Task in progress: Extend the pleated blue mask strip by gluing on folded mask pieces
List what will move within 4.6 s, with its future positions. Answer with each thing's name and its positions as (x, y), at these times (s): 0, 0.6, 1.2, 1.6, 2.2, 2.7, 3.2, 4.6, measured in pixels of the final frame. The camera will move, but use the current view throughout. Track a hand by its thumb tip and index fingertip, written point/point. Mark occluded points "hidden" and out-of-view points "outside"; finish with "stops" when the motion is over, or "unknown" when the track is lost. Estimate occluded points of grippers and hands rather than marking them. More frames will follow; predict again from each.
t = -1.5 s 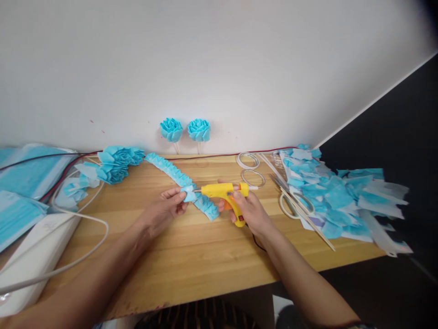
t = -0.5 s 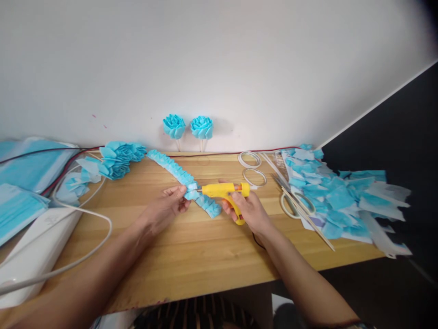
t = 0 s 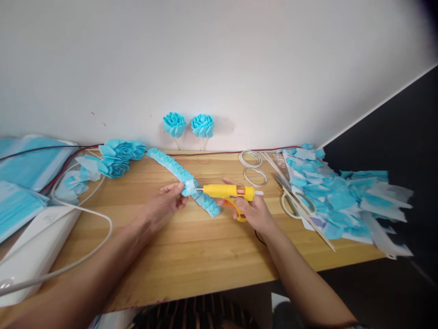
yellow hot glue gun: (230, 193) (230, 193) (237, 186) (245, 202) (249, 204) stops
small folded blue mask piece: (190, 188) (191, 190) (190, 189) (193, 191) (197, 197) (198, 199) (193, 193) (195, 194)
left hand: (188, 185)/(188, 190) (189, 185)/(189, 191) (188, 185)/(188, 190) (191, 188)/(191, 192) (196, 195)/(196, 198) (197, 194)/(197, 197) (193, 189)/(190, 196) (195, 191)/(192, 198)
right hand: (230, 197)/(220, 179) (234, 195)/(221, 181) (238, 190)/(232, 172) (258, 208)/(241, 191) (203, 192)/(195, 180) (202, 197)/(194, 182) (206, 192)/(202, 181) (199, 195)/(203, 186)

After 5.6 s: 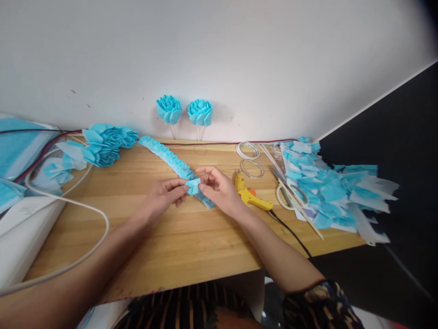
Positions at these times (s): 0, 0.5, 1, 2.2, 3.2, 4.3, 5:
left hand: (193, 186)/(190, 192) (194, 186)/(188, 192) (193, 184)/(190, 192) (193, 196)/(194, 199) (188, 181)/(186, 186) (187, 177)/(184, 188) (192, 185)/(186, 193)
right hand: (199, 187)/(196, 173) (198, 188)/(194, 175) (196, 190)/(191, 176) (197, 190)/(196, 192) (200, 178)/(189, 173) stops

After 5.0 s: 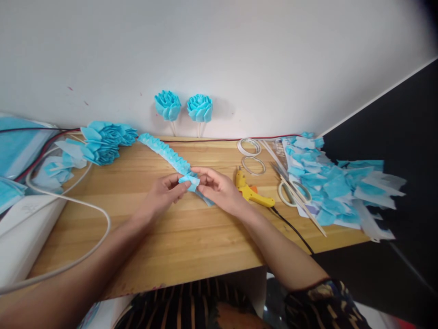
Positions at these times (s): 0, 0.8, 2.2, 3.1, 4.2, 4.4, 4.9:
small folded blue mask piece: (190, 182) (191, 185) (192, 187) (186, 176) (199, 182) (198, 185) (199, 188)
left hand: (192, 182)/(186, 191) (193, 183)/(187, 190) (191, 180)/(187, 193) (185, 177)/(180, 184) (199, 190)/(196, 193) (198, 190)/(193, 195) (197, 193)/(192, 199)
right hand: (198, 189)/(190, 172) (195, 189)/(190, 174) (197, 188)/(190, 172) (198, 185)/(197, 190) (203, 180)/(200, 163) (204, 176)/(198, 167) (201, 181)/(193, 170)

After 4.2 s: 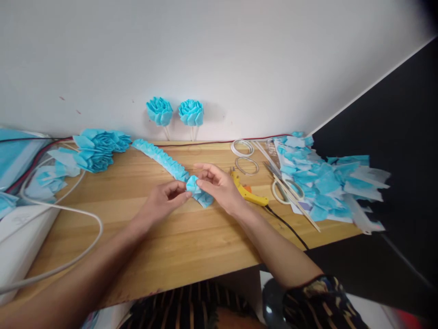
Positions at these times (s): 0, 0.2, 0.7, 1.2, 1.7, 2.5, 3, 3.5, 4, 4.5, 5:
small folded blue mask piece: (192, 185) (191, 187) (193, 191) (197, 188) (194, 187) (210, 174) (217, 212) (210, 208) (213, 210) (213, 205) (212, 205)
left hand: (193, 193)/(190, 195) (191, 192)/(187, 197) (191, 196)/(187, 202) (192, 194)/(191, 197) (187, 189)/(184, 194) (186, 185)/(186, 192) (186, 185)/(189, 197) (194, 198)/(198, 201) (195, 204)/(203, 203) stops
right hand: (196, 182)/(193, 166) (197, 178)/(191, 170) (194, 183)/(187, 173) (192, 189)/(187, 170) (199, 177)/(192, 165) (217, 169)/(215, 152) (225, 208)/(222, 193) (216, 205)/(213, 190) (223, 208)/(218, 195) (222, 202)/(217, 191) (222, 203)/(216, 190)

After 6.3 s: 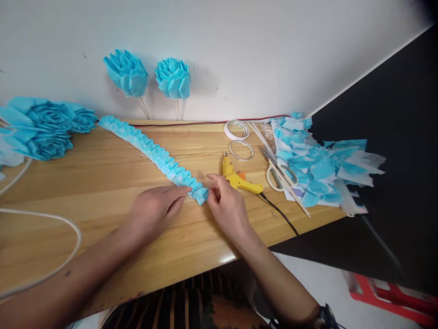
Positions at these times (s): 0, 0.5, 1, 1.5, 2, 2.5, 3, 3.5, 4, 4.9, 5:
right hand: (212, 190)/(206, 176) (211, 192)/(204, 177) (217, 195)/(206, 179) (215, 192)/(200, 179) (207, 188)/(206, 190) (203, 188)/(206, 192) (210, 184)/(206, 188) (213, 197)/(197, 191) (210, 195)/(194, 188) (207, 194)/(194, 181) (207, 194)/(195, 180)

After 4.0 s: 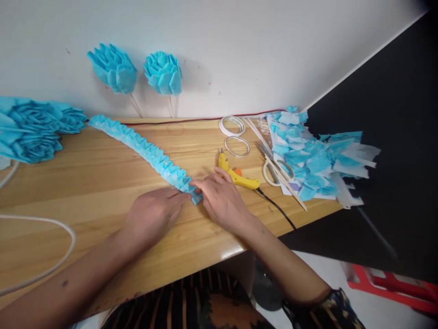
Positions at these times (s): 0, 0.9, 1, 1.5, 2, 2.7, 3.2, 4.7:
small folded blue mask piece: (196, 196) (195, 197) (195, 196) (196, 194) (196, 194) (196, 194) (196, 194) (160, 168)
pleated blue mask strip: (149, 152) (149, 152) (149, 152) (149, 152) (149, 152) (149, 152) (163, 160) (102, 129)
left hand: (179, 201)/(191, 198) (178, 200)/(186, 202) (178, 200)/(185, 204) (177, 195)/(185, 191) (182, 199)/(183, 198) (170, 187)/(161, 210) (161, 181)/(153, 207) (40, 65)/(18, 41)
right hand: (206, 193)/(190, 186) (202, 192)/(189, 180) (203, 191)/(190, 178) (229, 176)/(216, 171) (204, 202)/(195, 206) (159, 141)/(151, 140) (120, 131)/(123, 128) (226, 145)/(217, 145)

